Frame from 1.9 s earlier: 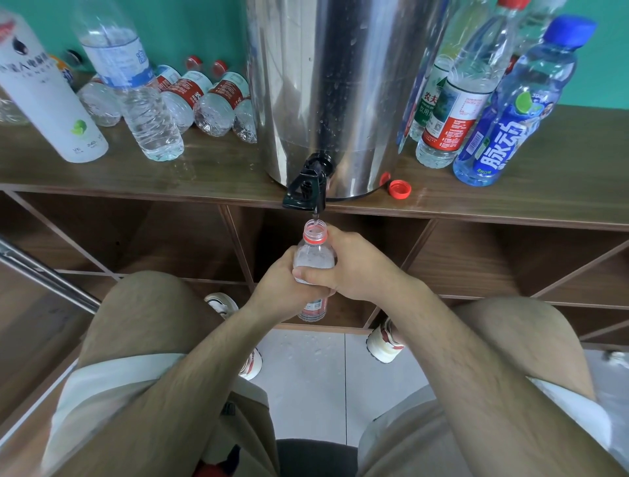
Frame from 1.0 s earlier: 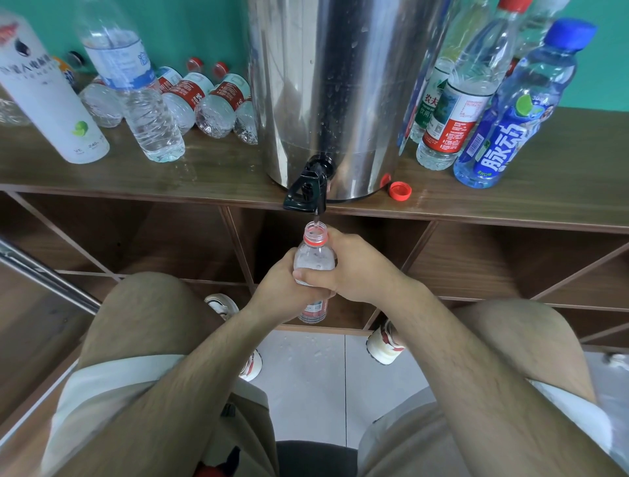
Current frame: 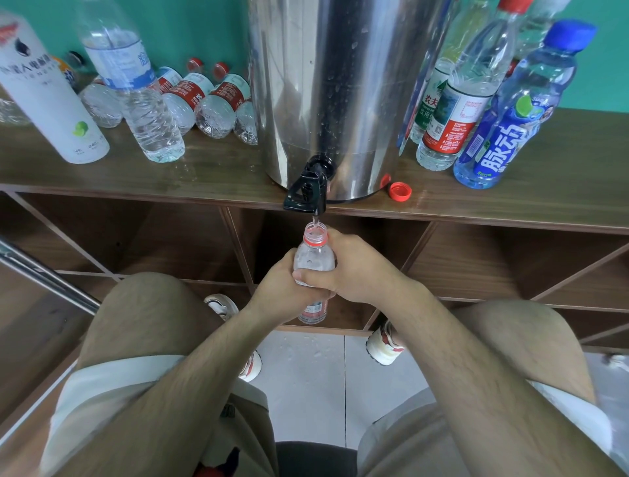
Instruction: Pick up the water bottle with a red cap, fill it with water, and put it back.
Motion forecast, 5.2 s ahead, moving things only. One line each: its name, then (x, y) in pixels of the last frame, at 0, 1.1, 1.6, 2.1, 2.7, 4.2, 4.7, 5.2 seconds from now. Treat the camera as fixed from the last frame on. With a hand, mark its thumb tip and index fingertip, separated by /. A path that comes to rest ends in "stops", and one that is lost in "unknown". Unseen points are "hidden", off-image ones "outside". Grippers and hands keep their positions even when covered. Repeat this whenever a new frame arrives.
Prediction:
clear water bottle with red, white and green label: (313, 273) (312, 269) (311, 268) (312, 267) (311, 265) (315, 279) (316, 284) (317, 287)
red bottle cap: (400, 192) (400, 192) (400, 192) (400, 192) (397, 190) (342, 242) (351, 252) (349, 253)
black dispenser tap lever: (305, 194) (305, 194) (305, 194) (306, 190) (308, 150) stops
left hand: (334, 285)/(315, 249) (331, 277)/(316, 247) (333, 279)/(314, 254) (333, 282)/(314, 249) (332, 279)/(312, 249) (323, 294)/(309, 272) (321, 301)/(311, 277) (327, 303)/(317, 279)
right hand: (295, 271)/(304, 245) (293, 273)/(303, 236) (330, 214)/(328, 179) (319, 208)/(312, 191) (374, 168)/(374, 162) (346, 252)/(335, 231) (341, 255)/(342, 246) (340, 260)/(347, 255)

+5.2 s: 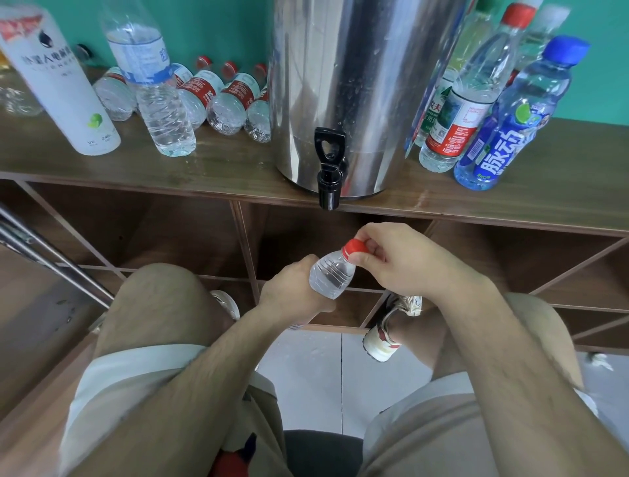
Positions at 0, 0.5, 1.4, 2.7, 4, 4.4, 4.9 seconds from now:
clear water bottle with red, white and green label: (323, 281) (333, 283) (341, 289) (605, 127) (557, 135) stops
red bottle cap: (355, 249) (369, 246) (362, 239) outside outside stops
clear water bottle with red and white label: (258, 116) (258, 116) (258, 116) (258, 116) (258, 116) (258, 116) (261, 92)
red bottle cap: (260, 71) (260, 71) (260, 71) (260, 71) (260, 71) (260, 71) (265, 54)
left hand: (333, 296)/(324, 273) (344, 297)/(333, 273) (361, 298)/(340, 267) (564, 132)/(574, 79) (339, 119)/(337, 86) (214, 135)/(208, 81) (197, 147)/(202, 98)
right hand: (349, 254)/(355, 250) (354, 236)/(386, 262) (344, 281)/(362, 249) (577, 116)/(625, 90) (373, 119)/(372, 86) (220, 135)/(219, 86) (243, 161)/(244, 100)

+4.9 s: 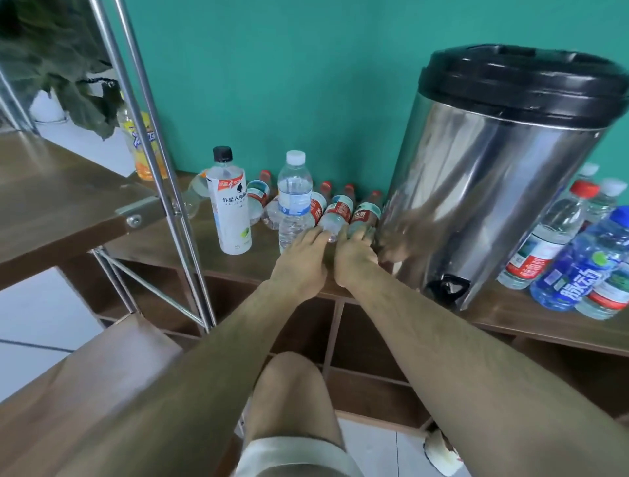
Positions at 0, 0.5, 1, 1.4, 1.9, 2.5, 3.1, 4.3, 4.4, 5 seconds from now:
clear water bottle with red and white label: (365, 217) (347, 246) (349, 268) (372, 361) (413, 410) (396, 383) (413, 383) (416, 363) (416, 365) (422, 367)
red bottle cap: (375, 196) (367, 213) (357, 235) (358, 300) (425, 345) (462, 332) (496, 321) hidden hidden (500, 319)
black dispenser tap lever: (450, 287) (450, 287) (450, 287) (450, 287) (450, 287) (450, 287) (450, 287) (446, 287) (443, 290) (428, 303)
left hand: (320, 260)/(328, 225) (333, 271)/(328, 242) (337, 268)/(329, 272) (401, 395)/(364, 365) (446, 422)/(409, 381) (420, 403)/(411, 357) (444, 396)/(424, 362) (442, 372)/(420, 336) (442, 374)/(420, 337) (446, 377)/(423, 337)
right hand: (346, 268)/(350, 222) (335, 294)/(339, 254) (349, 298)/(355, 281) (406, 378)/(408, 344) (437, 402)/(432, 400) (459, 341)/(450, 347) (490, 324)/(487, 311) (455, 296)/(441, 276) (461, 306)/(442, 290) (430, 340)/(427, 324)

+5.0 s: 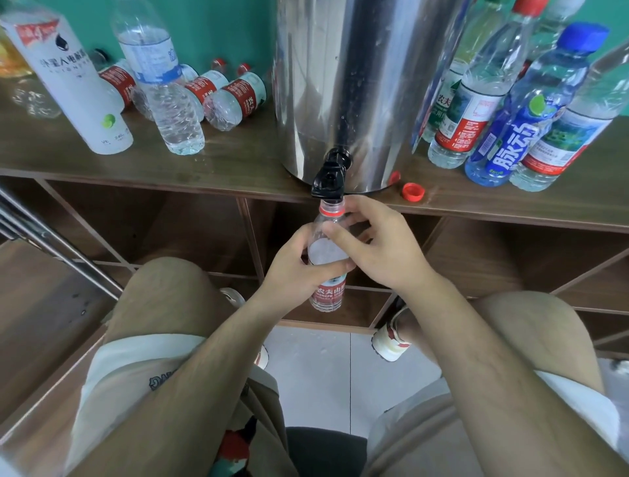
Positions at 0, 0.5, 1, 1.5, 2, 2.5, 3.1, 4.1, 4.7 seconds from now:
left hand: (351, 263)/(334, 227) (347, 272)/(331, 234) (345, 273)/(329, 235) stops
right hand: (326, 223)/(326, 206) (328, 230)/(329, 217) (324, 234)/(325, 220) (323, 233)/(327, 222) (322, 234)/(325, 222) (324, 235)/(326, 225) stops

